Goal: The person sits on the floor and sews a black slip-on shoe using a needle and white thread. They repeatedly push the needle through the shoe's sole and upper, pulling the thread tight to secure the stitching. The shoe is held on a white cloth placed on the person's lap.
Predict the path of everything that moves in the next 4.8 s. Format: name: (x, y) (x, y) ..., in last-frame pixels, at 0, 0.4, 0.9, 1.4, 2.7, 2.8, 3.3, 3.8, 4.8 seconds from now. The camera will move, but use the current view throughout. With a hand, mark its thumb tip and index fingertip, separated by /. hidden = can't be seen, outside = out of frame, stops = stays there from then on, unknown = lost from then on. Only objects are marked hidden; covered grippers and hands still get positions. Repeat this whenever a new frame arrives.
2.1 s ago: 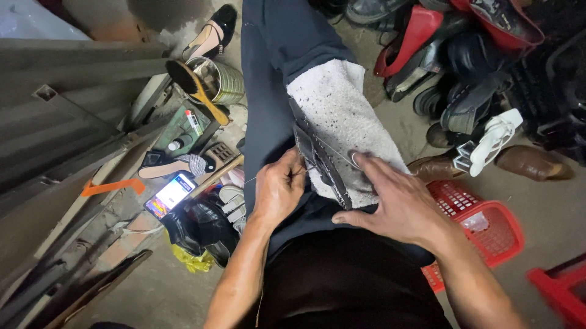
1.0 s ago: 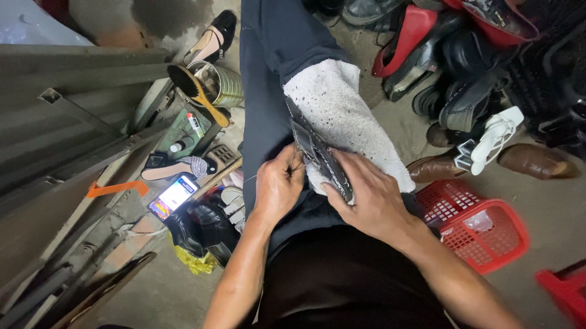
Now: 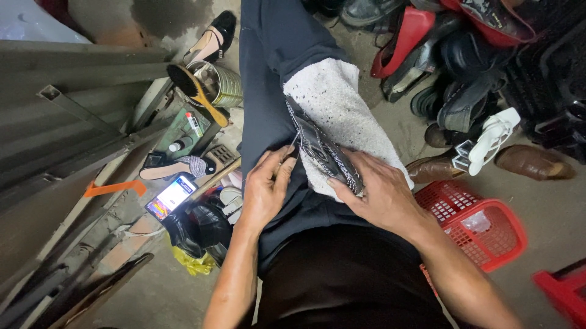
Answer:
black sandal with white stitching: (324, 150) (326, 150) (337, 146) (346, 140) (348, 139) (347, 139) (308, 152) (299, 153) (295, 159)
wooden-handled sewing awl: (284, 157) (282, 157) (285, 163) (291, 160) (303, 151) (302, 151) (268, 157) (268, 154) hidden
white thread: (295, 139) (293, 135) (305, 135) (311, 136) (296, 142) (295, 142) (319, 135) (312, 137) (299, 140)
left hand: (293, 162)/(296, 148) (285, 166)/(287, 150) (291, 167)/(293, 147) (295, 167)/(301, 148) (308, 160)/(316, 143) (307, 160)/(315, 145) (273, 157)/(289, 149) (277, 148)/(280, 157) (273, 153)/(275, 162)
right hand: (332, 181)/(338, 152) (333, 180)/(340, 154) (354, 174)/(358, 167) (368, 164)/(371, 166) (366, 152)/(369, 164) (368, 158)/(368, 161) (331, 193)/(317, 147) (307, 216)/(307, 152) (315, 164)/(307, 143)

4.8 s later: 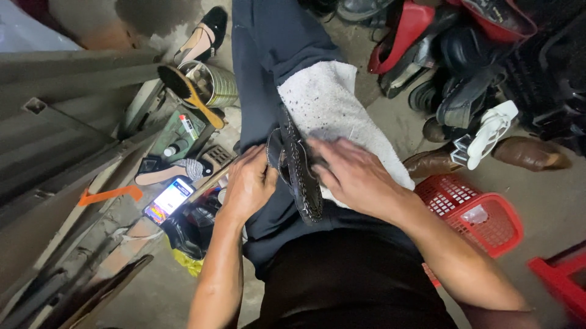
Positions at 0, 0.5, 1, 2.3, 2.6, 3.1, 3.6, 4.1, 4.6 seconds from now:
black sandal with white stitching: (297, 164) (297, 165) (299, 164) (294, 169) (301, 167) (302, 172) (334, 152) stops
wooden-handled sewing awl: hidden hidden hidden (242, 168) (258, 169) (258, 164) (279, 159) (290, 145) (324, 199)
white thread: (301, 145) (312, 157) (312, 141) (306, 153) (313, 165) (274, 168) (297, 145) (308, 141) (285, 163)
left hand: (274, 158)/(276, 167) (274, 158)/(274, 169) (273, 155)/(273, 172) (249, 171)/(236, 191) (270, 162)/(263, 180) (270, 155)/(275, 157) (290, 156)/(287, 141) (301, 143)/(303, 147) (330, 187)/(317, 205)
right hand: (318, 170)/(309, 148) (334, 176)/(321, 171) (321, 149)/(310, 139) (324, 164)/(316, 153) (333, 187)/(322, 188) (309, 210)/(308, 165) (355, 163)/(346, 145) stops

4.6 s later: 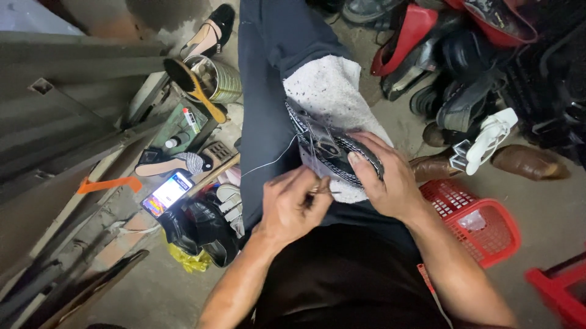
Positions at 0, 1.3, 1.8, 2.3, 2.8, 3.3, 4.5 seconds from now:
black sandal with white stitching: (331, 146) (334, 140) (337, 140) (335, 144) (328, 147) (318, 145) (304, 162)
wooden-handled sewing awl: (320, 191) (300, 138) (238, 210) (223, 228) (197, 232) (163, 254) (268, 155)
white thread: (282, 154) (308, 134) (282, 165) (275, 160) (270, 164) (256, 170) hidden
left hand: (326, 180)/(313, 198) (305, 138)/(307, 134) (258, 205)/(248, 213) (231, 229)/(233, 232) (206, 230)/(210, 240) (171, 244)/(181, 249) (279, 152)/(280, 140)
right hand: (352, 151)/(339, 139) (354, 145)/(363, 159) (358, 149)/(360, 152) (357, 155)/(361, 156) (348, 164)/(354, 161) (334, 168)/(340, 162) (310, 140)/(311, 136)

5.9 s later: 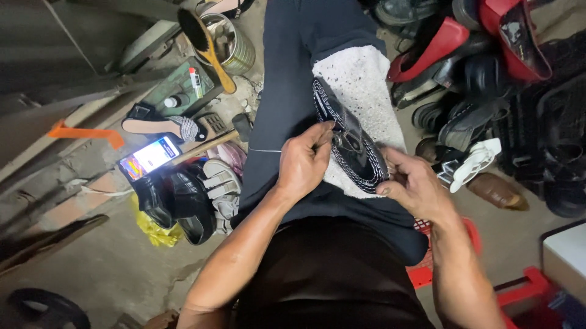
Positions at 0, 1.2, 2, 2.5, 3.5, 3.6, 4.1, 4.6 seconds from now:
black sandal with white stitching: (349, 139) (386, 208) (469, 266) (422, 222) (380, 173) (374, 169) (413, 182) (380, 148)
wooden-handled sewing awl: (322, 139) (277, 183) (343, 209) (310, 224) (225, 174) (220, 160) (221, 170) (334, 154)
white thread: (267, 151) (300, 192) (284, 209) (274, 219) (280, 164) (264, 144) (276, 157) (298, 147)
left hand: (329, 142)/(336, 125) (297, 185)/(297, 160) (374, 217)/(360, 216) (342, 215)/(336, 219) (252, 171)/(246, 140) (247, 159)/(228, 128) (234, 163)/(227, 136) (329, 177)/(336, 147)
right hand: (371, 193)/(383, 178) (451, 235)/(432, 225) (484, 288)/(518, 267) (442, 238)/(461, 204) (400, 190)/(404, 165) (391, 181)/(390, 164) (423, 194)/(445, 174) (390, 176)/(395, 161)

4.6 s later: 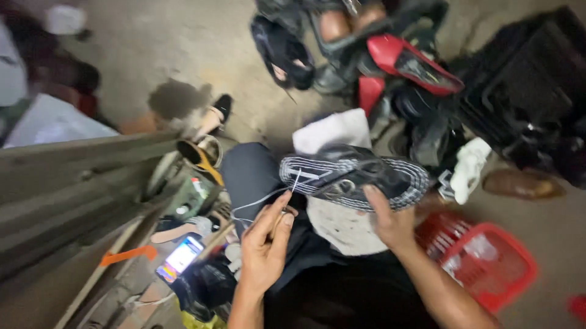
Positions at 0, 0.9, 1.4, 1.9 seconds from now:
black sandal with white stitching: (353, 179) (368, 172) (366, 177) (312, 197)
wooden-handled sewing awl: (287, 199) (334, 178) (334, 180) (283, 194)
white thread: (256, 203) (274, 182) (280, 182) (279, 218)
left hand: (288, 218)/(288, 194) (327, 199)/(331, 180) (318, 201)/(330, 180) (278, 204)/(285, 193)
right hand: (373, 200)/(368, 186) (381, 183)/(389, 166) (374, 193)/(383, 178) (325, 211)/(325, 183)

